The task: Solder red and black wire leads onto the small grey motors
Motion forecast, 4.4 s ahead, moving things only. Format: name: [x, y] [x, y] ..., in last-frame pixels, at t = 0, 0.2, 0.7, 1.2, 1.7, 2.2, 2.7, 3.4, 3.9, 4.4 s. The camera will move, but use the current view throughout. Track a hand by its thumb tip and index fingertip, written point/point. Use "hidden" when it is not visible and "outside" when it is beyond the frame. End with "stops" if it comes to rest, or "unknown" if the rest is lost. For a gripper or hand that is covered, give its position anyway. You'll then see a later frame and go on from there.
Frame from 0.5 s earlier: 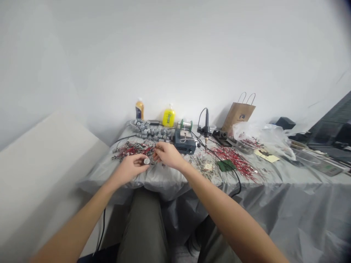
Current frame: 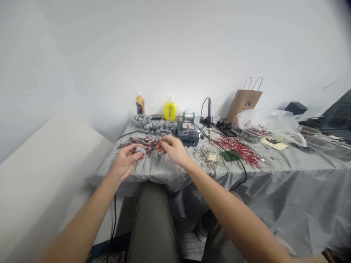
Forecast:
small grey motor: [140, 150] [140, 149] [140, 149] [139, 150] [135, 146] [136, 146] [148, 147] [144, 127] [191, 157] [192, 159]
red and black wire lead: [156, 148] [159, 149] [151, 152] [152, 151] [159, 150] [192, 151] [223, 158] [234, 166] [237, 161] [234, 172]
left hand: [140, 147]/[142, 145] [139, 145]/[140, 144] [138, 143]/[140, 143] [139, 145]/[142, 145] [136, 142]/[137, 140] [141, 144]/[140, 142] [155, 147]/[152, 145] [153, 132]/[147, 128] [196, 158]/[197, 156] [192, 129]/[197, 128]
right hand: [155, 140]/[156, 142] [156, 140]/[159, 136] [146, 157]/[150, 154] [149, 153]/[152, 152] [159, 148]/[161, 150] [205, 145]/[195, 146] [236, 152]/[230, 145] [245, 162]/[242, 155] [248, 161]/[247, 157] [250, 169]/[244, 170]

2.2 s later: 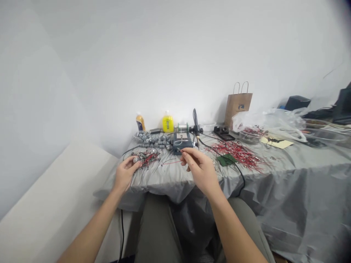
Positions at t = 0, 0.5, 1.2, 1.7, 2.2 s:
small grey motor: [135, 160] [145, 160] [141, 143] [185, 165] [186, 167]
red and black wire lead: [175, 159] [203, 162] [219, 169] [228, 164] [226, 175]
left hand: [138, 158]/[138, 156] [151, 159]/[149, 158] [149, 146]/[144, 143] [189, 166]/[190, 164] [181, 139]/[185, 137]
right hand: [183, 152]/[180, 154] [212, 155]/[209, 149] [229, 164]/[226, 158] [237, 163]/[237, 159] [240, 171]/[235, 172]

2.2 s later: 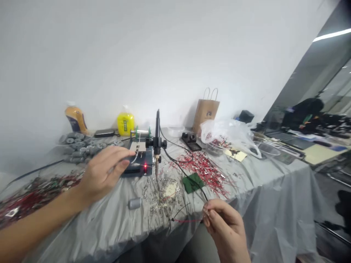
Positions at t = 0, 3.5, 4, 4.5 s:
red and black wire lead: [190, 217] hidden outside [169, 242]
flexible metal solder feed tube: [127, 162] [133, 175] [131, 171] [125, 172]
left hand: [127, 158]/[135, 155] [129, 171]/[137, 178] [130, 169]/[135, 173] unknown
right hand: [208, 210]/[203, 210] outside [163, 251]/[154, 252] [185, 225]/[181, 225]

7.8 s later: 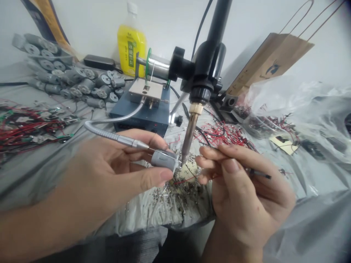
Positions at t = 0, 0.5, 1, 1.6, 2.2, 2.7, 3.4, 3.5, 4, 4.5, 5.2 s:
red and black wire lead: [214, 164] [217, 166] [215, 168] [210, 167] [207, 167] [207, 163] [209, 169] [209, 168] [207, 167] stops
right hand: [221, 158]/[227, 148] [227, 163]/[222, 157] [227, 167]/[222, 159] [220, 165]/[212, 156] [216, 162]/[209, 155] [212, 158]/[209, 151] [212, 166]/[218, 159] [212, 166]/[218, 160] [207, 165]/[210, 160] stops

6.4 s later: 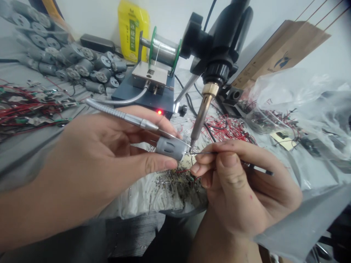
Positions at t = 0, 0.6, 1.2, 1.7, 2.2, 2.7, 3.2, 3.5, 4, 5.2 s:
red and black wire lead: [214, 153] [213, 153] [214, 153] [217, 153] [222, 154] [219, 153] stops
right hand: [216, 150]/[222, 144] [215, 149]/[219, 142] [217, 149]/[220, 143] [216, 152]/[226, 143] [219, 154]/[230, 145] [220, 152]/[228, 144] [222, 152]/[229, 147] [219, 151]/[224, 145] stops

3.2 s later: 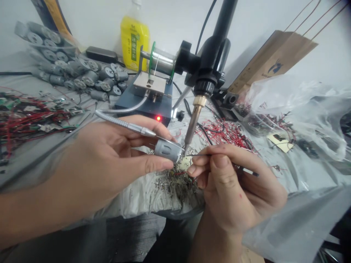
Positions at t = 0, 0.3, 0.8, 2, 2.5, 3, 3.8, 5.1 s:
left hand: [176, 160]/[170, 140] [176, 158]/[169, 140] [177, 156]/[170, 140] [176, 158]/[172, 140] [177, 157]/[171, 139] [179, 160]/[171, 140] [178, 160]/[168, 138] [171, 156]/[163, 137]

